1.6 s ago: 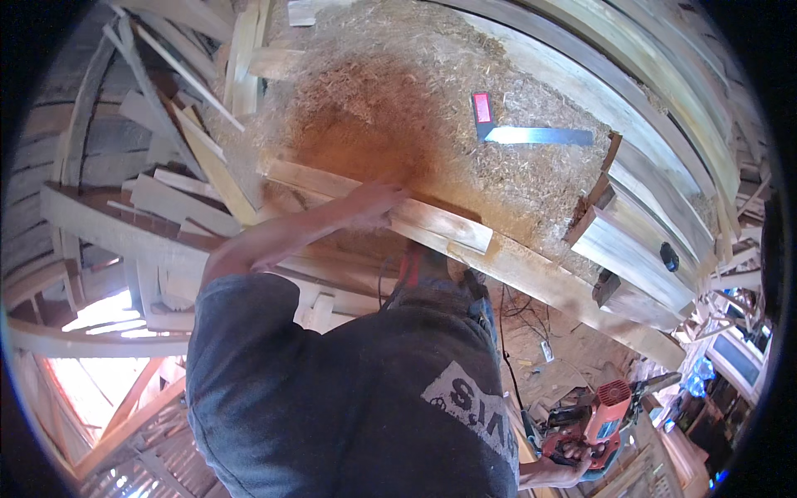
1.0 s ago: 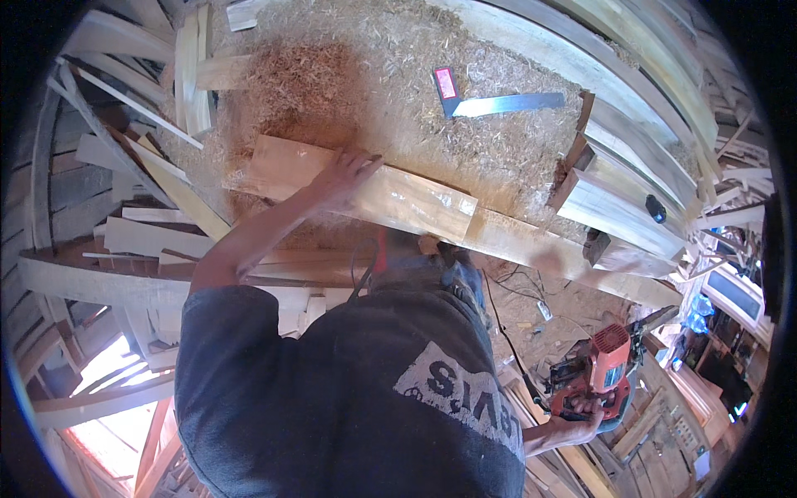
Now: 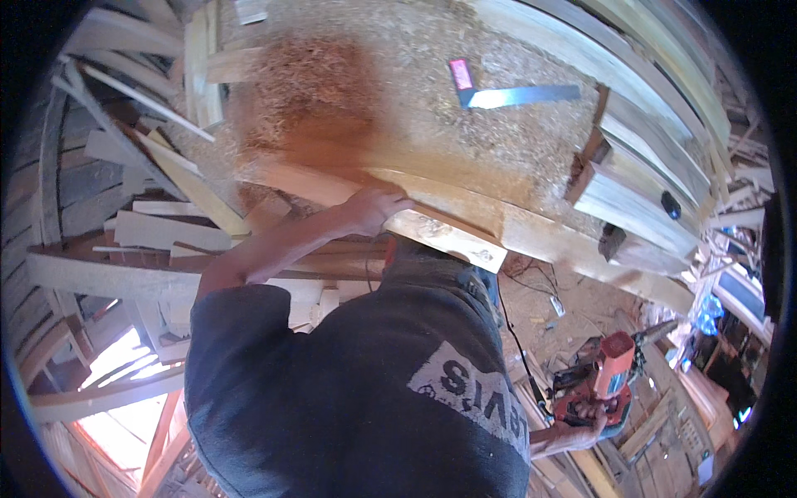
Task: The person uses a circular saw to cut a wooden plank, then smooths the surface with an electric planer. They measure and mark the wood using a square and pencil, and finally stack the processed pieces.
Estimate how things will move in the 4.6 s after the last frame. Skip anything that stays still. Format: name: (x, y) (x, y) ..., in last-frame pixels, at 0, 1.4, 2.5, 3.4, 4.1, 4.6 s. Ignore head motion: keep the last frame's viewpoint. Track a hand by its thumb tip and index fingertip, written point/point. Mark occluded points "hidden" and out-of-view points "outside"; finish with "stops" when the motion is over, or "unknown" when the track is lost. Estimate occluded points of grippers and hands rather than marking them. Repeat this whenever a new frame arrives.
short wooden plank: (377, 212) (366, 190) (381, 182) (374, 181) (376, 185) (359, 189)
red circular saw: (603, 380) (531, 278) (500, 264) (489, 261) (461, 252) (442, 244)
left hand: (384, 221)/(407, 204) (367, 263)/(355, 257) (345, 141)/(294, 158) (347, 140)/(296, 158) stops
right hand: (610, 406)/(599, 412) (558, 306)/(555, 279) (524, 293)/(516, 270) (510, 284)/(506, 272) (480, 278)/(476, 260) (461, 274)/(452, 253)

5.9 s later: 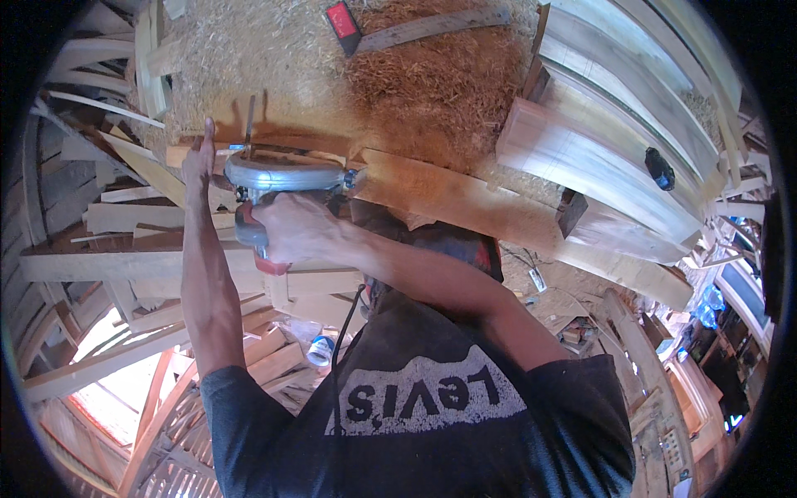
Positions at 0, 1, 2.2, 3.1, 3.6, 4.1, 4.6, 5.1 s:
short wooden plank: (255, 164) (260, 165) (280, 154) (253, 176) (242, 164) (243, 159) (238, 161) (224, 155)
red circular saw: (284, 197) (239, 193) (214, 189) (198, 185) (197, 179) (191, 175) (188, 178) (182, 174)
left hand: (210, 122)/(200, 137) (151, 180)/(165, 173) (381, 183)/(376, 173) (369, 191)/(363, 181) (353, 190)/(338, 182) (358, 194)/(347, 186) (358, 196)/(350, 187) (360, 194)/(361, 188)
right hand: (282, 250)/(267, 228) (242, 231)/(233, 215) (218, 212)/(215, 199) (193, 210)/(190, 198) (189, 214)/(181, 202) (186, 214)/(179, 205) (181, 214)/(177, 207) (175, 214)/(168, 202)

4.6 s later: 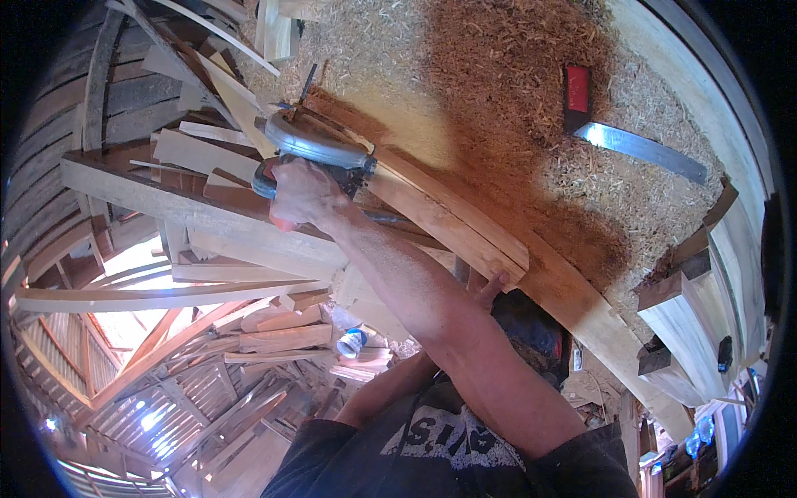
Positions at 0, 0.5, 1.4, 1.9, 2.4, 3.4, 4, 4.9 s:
short wooden plank: (408, 197) (397, 185) (388, 179) (368, 173) (376, 172) (419, 107) (573, 185) (573, 185)
red circular saw: (309, 162) (301, 152) (290, 141) (267, 133) (247, 133) (561, 473) (467, 413) (607, 406)
left hand: (502, 273)/(485, 245) (508, 275)/(497, 253) (514, 282)/(497, 261) (499, 285)/(487, 262) (371, 257)/(368, 250) (475, 99)/(448, 93) (627, 284)/(618, 276) (689, 406)/(708, 397)
right hand: (289, 204)/(284, 189) (281, 200)/(271, 178) (271, 186)/(261, 167) (254, 168)/(252, 153) (255, 165)/(248, 145) (540, 475)/(552, 475) (452, 421)/(457, 421) (607, 391)/(606, 388)

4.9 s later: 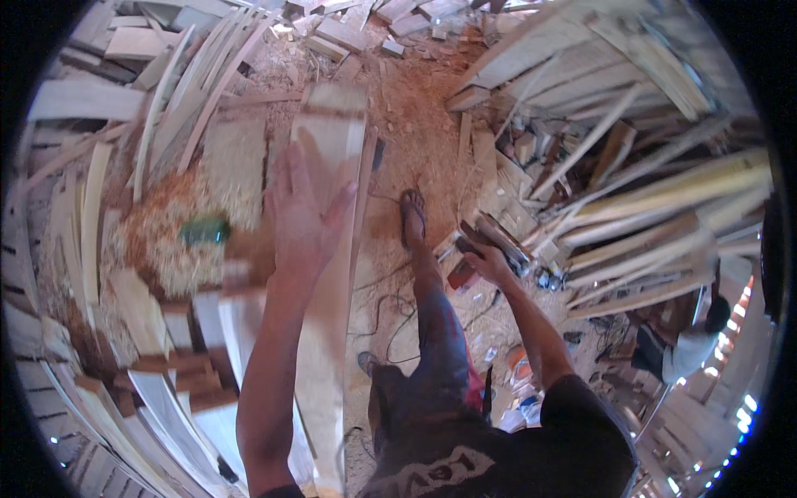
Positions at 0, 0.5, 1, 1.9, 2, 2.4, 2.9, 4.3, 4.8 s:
red circular saw: (486, 253) (424, 92) (447, 144) stops
blue electric planer: (377, 154) (377, 154) (377, 154) (465, 220) (477, 230) (527, 275) hidden hidden hidden
left hand: (351, 187)/(292, 144) (349, 112)/(300, 111) (355, 107)/(300, 112) (404, 107)/(348, 90) (440, 132)/(387, 107) (440, 427)/(429, 421) outside outside outside
right hand: (467, 255)/(467, 244) (416, 130)/(414, 124) (402, 181)/(403, 169) (456, 189)/(456, 182) (473, 199)/(471, 192) (521, 281)/(517, 272) (467, 379)/(459, 372) (420, 491)/(413, 485) (445, 494)/(436, 488)

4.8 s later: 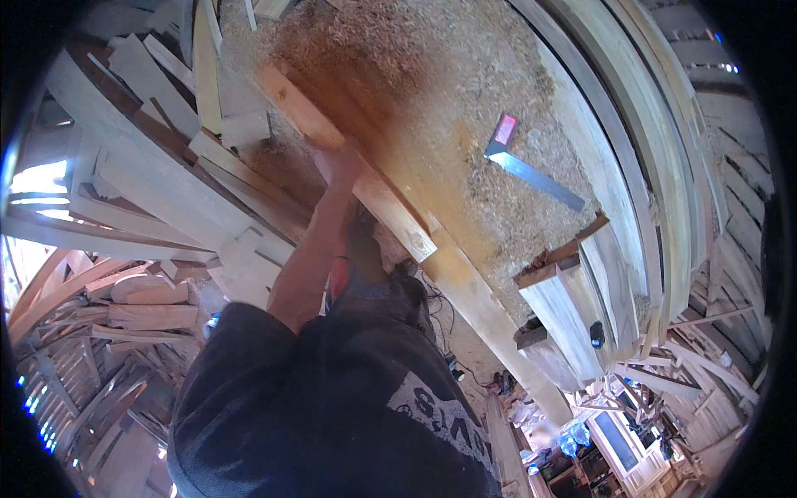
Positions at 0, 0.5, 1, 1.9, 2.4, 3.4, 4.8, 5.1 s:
short wooden plank: (351, 164) (385, 224) (388, 183) (384, 170) stops
blue electric planer: hidden (480, 406) (478, 320) (401, 190) (328, 85) (411, 230) (452, 270) (401, 188)
left hand: (357, 138)/(312, 137) (377, 211)/(357, 198) (369, 178)/(358, 173) (347, 220)/(391, 229) (369, 233)/(408, 251) (367, 240)/(414, 247) (362, 242)/(411, 244) (381, 249)/(409, 247)
right hand: (451, 387)/(458, 380) (475, 427)/(481, 420) (477, 358)/(486, 347) (391, 199)/(398, 196) (303, 73)/(318, 83) (406, 253)/(412, 244) (456, 295)/(459, 285) (403, 201)/(411, 201)

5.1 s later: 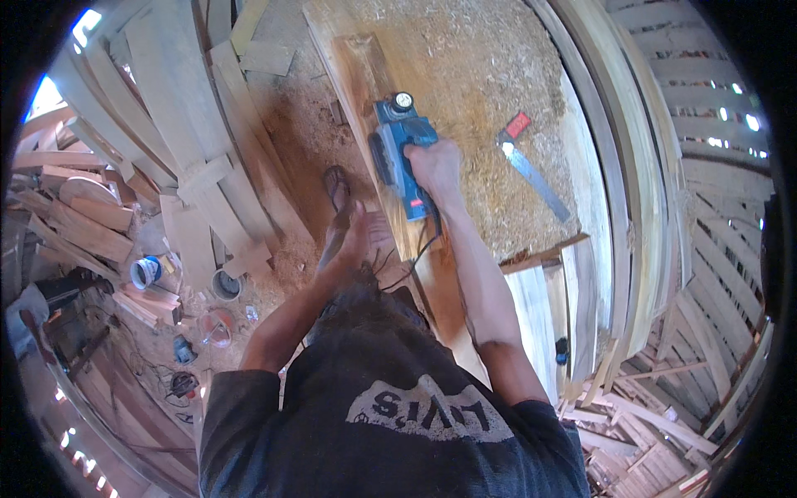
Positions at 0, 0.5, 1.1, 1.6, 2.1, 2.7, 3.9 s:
blue electric planer: (403, 152) (365, 60) (411, 206) (410, 236) (385, 148) (348, 50) (421, 202)
left hand: (363, 205)/(388, 217) (404, 231)/(391, 221) (344, 200)/(390, 219) (345, 195)/(392, 214) (346, 197)/(392, 223) (348, 206)/(393, 234) (348, 197)/(389, 218)
right hand: (414, 149)/(418, 154) (367, 41)/(374, 53) (416, 207)/(422, 204) (419, 243)/(425, 239) (391, 139)/(397, 146) (351, 32)/(356, 41) (427, 203)/(435, 203)

